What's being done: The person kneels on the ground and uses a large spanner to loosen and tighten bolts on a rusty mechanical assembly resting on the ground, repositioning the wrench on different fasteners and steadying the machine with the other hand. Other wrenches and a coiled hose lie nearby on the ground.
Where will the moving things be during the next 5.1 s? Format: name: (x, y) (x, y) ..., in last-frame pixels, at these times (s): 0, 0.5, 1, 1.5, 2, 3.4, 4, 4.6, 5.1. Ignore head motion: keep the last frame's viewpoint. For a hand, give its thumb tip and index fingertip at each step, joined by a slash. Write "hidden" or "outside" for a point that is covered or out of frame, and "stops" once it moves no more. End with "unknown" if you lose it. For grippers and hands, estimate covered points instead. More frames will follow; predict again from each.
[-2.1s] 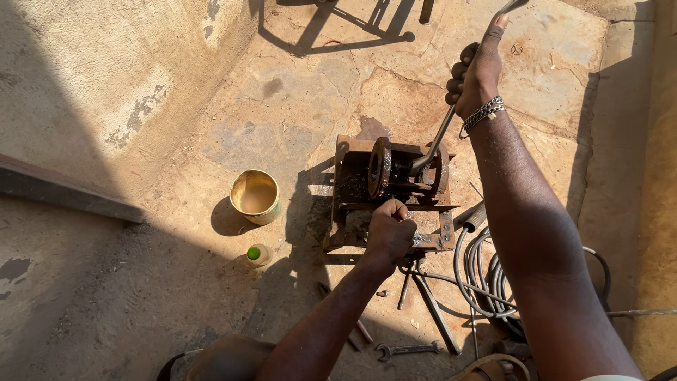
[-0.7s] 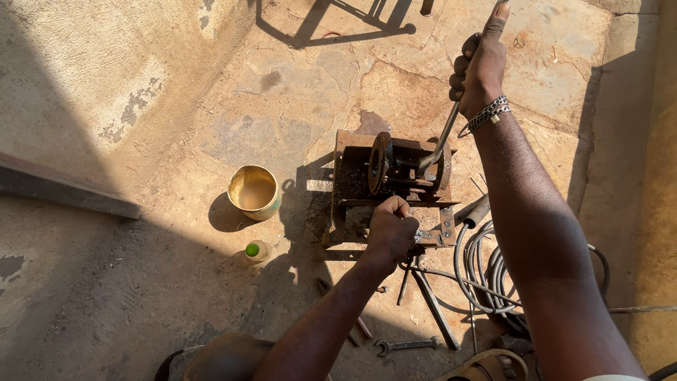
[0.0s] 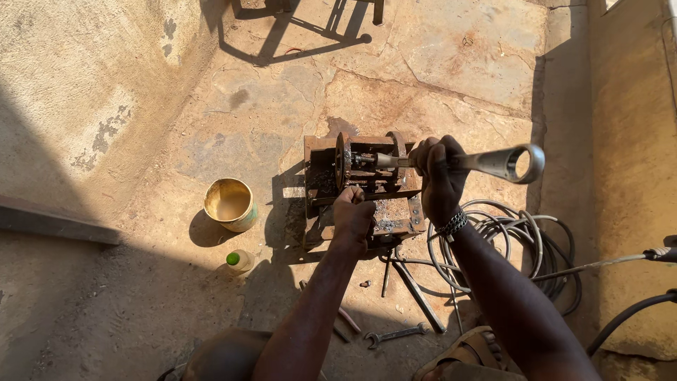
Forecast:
large silver ring spanner: (453, 162) (430, 238) (456, 84) (416, 74) (421, 73) (416, 74) (420, 77) (426, 74) (425, 75)
left hand: (375, 207)/(361, 200) (371, 208)/(379, 199) (378, 206)/(375, 212) (377, 211)/(379, 212) stops
right hand: (437, 149)/(434, 166) (405, 255)/(432, 245) (488, 70)/(448, 96) (441, 25)/(421, 59) (447, 23)/(426, 60) (445, 23)/(421, 58) (455, 27)/(430, 62) (456, 36)/(429, 70) (451, 29)/(431, 64)

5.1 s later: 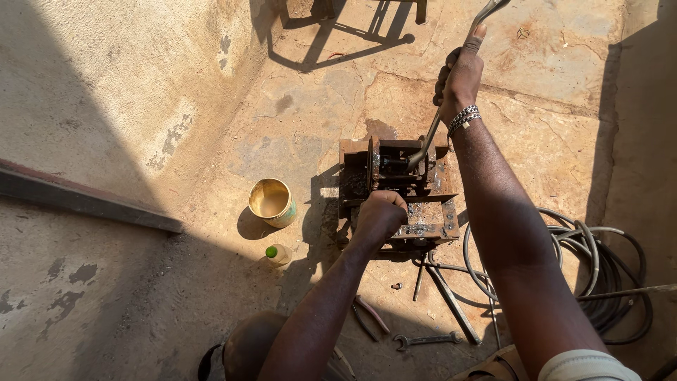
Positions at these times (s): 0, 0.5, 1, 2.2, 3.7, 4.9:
large silver ring spanner: (453, 78) (456, 81) (464, 76) (464, 236) (457, 161) (436, 78)
right hand: (479, 31)/(459, 67) (488, 39)/(463, 75) outside/(490, 15) (439, 226)/(451, 229) (427, 155)/(435, 166) (456, 44)/(440, 81)

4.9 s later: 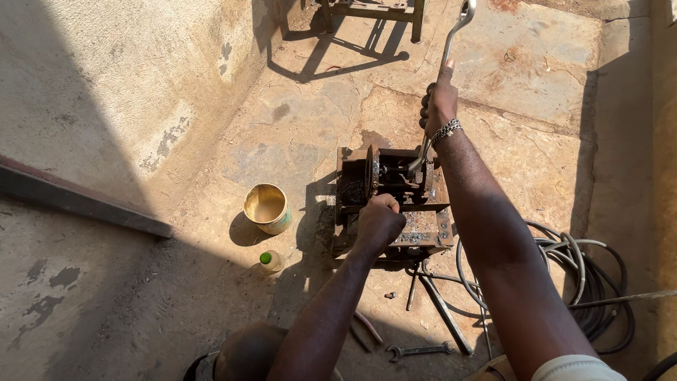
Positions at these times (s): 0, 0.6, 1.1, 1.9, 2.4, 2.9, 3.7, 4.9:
large silver ring spanner: (437, 90) (435, 97) (433, 90) (437, 243) (448, 90) (436, 93) stops
right hand: (456, 59)/(440, 93) (449, 61)/(432, 93) (450, 54)/(434, 90) (413, 240)/(436, 238) (470, 68)/(447, 100) (457, 64)/(438, 97) stops

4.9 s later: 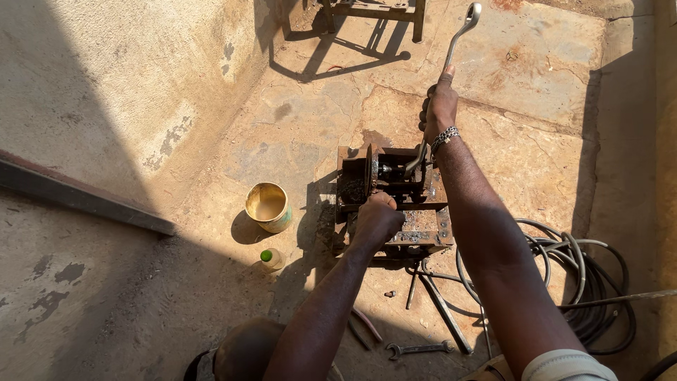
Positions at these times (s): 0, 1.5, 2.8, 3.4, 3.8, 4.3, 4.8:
large silver ring spanner: (437, 93) (434, 84) (416, 82) (428, 83) (431, 88) (439, 85) (437, 86)
right hand: (456, 63)/(436, 94) (450, 56)/(436, 87) (425, 51)/(414, 86) (436, 54)/(423, 89) (441, 57)/(428, 90) (456, 60)/(437, 92) (453, 60)/(438, 92)

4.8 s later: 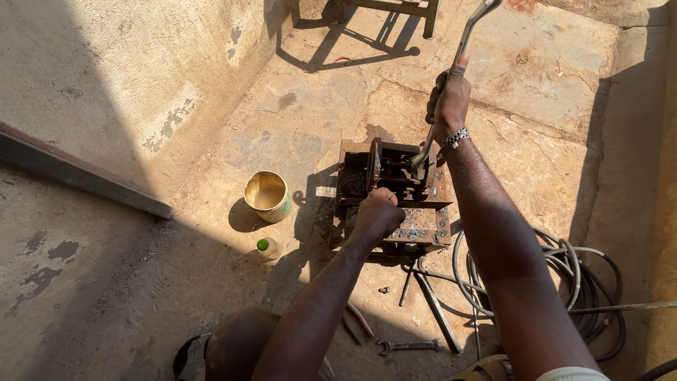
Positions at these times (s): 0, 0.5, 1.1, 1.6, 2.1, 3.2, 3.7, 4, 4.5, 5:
large silver ring spanner: (447, 83) (445, 83) (412, 245) (474, 166) (441, 86) (474, 88) (446, 90) (435, 88) (432, 87) (444, 86)
right hand: (466, 57)/(448, 89) (461, 55)/(442, 87) (393, 252)/(407, 248) (472, 167)/(458, 168) (461, 52)/(443, 85) (498, 68)/(468, 94) (462, 57)/(446, 88) (452, 53)/(439, 88) (448, 51)/(436, 86) (459, 75)/(445, 103)

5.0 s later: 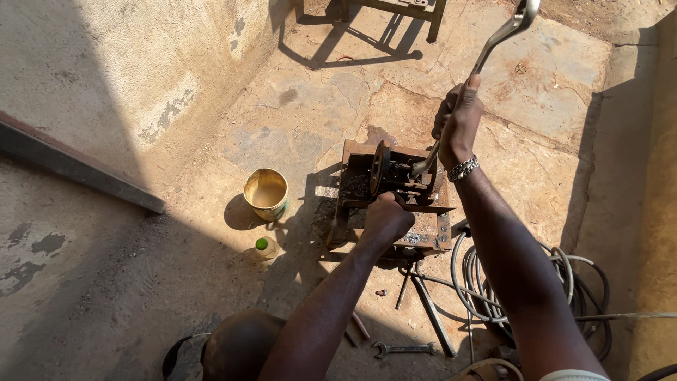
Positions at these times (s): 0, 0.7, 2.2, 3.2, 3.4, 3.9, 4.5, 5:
large silver ring spanner: (462, 93) (452, 244) (458, 94) (488, 140) (468, 88) (472, 95) (464, 91) (444, 85)
right hand: (479, 83)/(461, 110) (424, 238)/(440, 234) (478, 66)/(459, 96) (512, 136)/(474, 143) (498, 59)/(470, 90) (501, 70)/(471, 99) (487, 74)/(460, 100) (455, 63)/(441, 96)

